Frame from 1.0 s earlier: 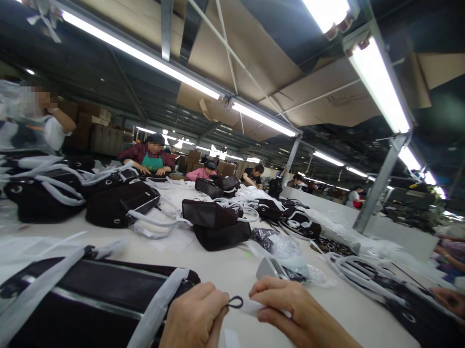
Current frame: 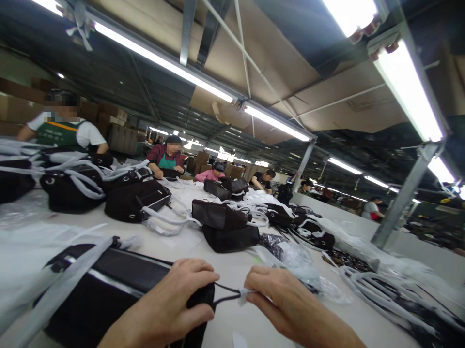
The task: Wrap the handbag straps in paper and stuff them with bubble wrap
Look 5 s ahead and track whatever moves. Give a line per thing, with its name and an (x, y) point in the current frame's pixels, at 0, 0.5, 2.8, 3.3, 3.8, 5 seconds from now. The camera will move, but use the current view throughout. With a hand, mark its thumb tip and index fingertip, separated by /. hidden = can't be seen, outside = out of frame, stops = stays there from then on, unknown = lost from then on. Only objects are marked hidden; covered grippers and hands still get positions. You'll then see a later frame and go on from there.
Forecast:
black handbag with white-wrapped straps: (124, 295) (122, 298) outside outside outside outside
small white paper strip: (246, 295) (235, 290) hidden hidden hidden hidden
left hand: (201, 315)/(222, 281) (201, 308)/(222, 292) unknown
right hand: (250, 293)/(254, 308) (238, 291)/(243, 303) unknown

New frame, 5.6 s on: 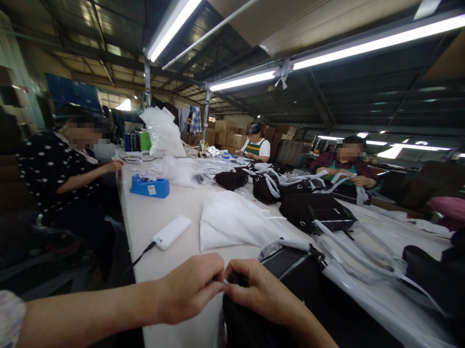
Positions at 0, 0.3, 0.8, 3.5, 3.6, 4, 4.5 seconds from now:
black handbag with white-wrapped straps: (283, 295) (290, 300) (291, 304) outside outside outside outside
left hand: (221, 285)/(218, 289) (222, 286)/(220, 286) (223, 288)/(220, 294) outside outside outside outside

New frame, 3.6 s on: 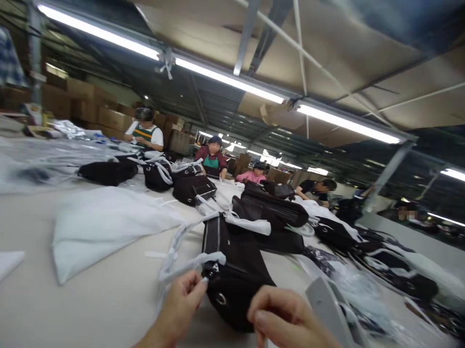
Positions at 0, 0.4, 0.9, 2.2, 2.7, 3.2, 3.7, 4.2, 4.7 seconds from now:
small white paper strip: (266, 342) (198, 295) (203, 297) (199, 320) (201, 320) (213, 330) (212, 341) (210, 339) hidden
left hand: (215, 279)/(202, 294) (210, 290)/(209, 302) (213, 293)/(209, 303) unknown
right hand: (255, 318)/(255, 327) (213, 289)/(207, 300) (219, 293)/(216, 282) (221, 314)/(214, 305) (219, 319)/(212, 312) (224, 332)/(226, 322) (219, 336)/(225, 343) (218, 341)/outside (201, 323)/(199, 317)

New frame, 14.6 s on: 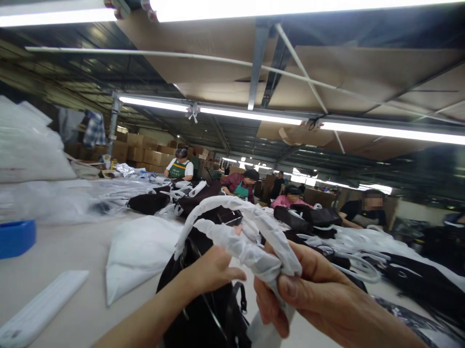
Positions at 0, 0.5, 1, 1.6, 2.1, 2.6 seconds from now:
black handbag with white-wrapped straps: (203, 300) (225, 299) (231, 316) (234, 305) (238, 315) (230, 307)
right hand: (280, 280)/(268, 287) (307, 250)/(307, 267) (325, 267)/(320, 284) (310, 240)/(308, 253) (322, 243)/(312, 253) (264, 269)/(257, 271)

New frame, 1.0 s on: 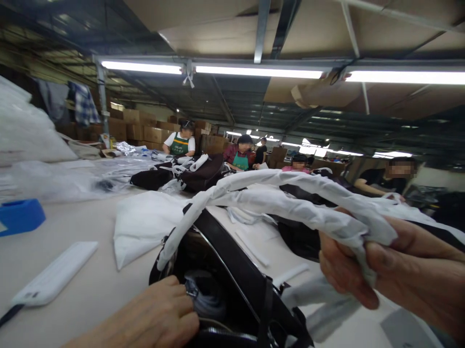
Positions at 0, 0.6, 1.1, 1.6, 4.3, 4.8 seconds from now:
black handbag with white-wrapped straps: (225, 295) (228, 286) (233, 296) (228, 279) (226, 298) (216, 290)
left hand: (183, 346)/outside (191, 315)/(191, 338) unknown
right hand: (361, 247)/(347, 267) (336, 211)/(331, 227) (349, 212)/(332, 225) (267, 241)/(258, 243) (225, 318)/(217, 309) (183, 302)/(182, 304)

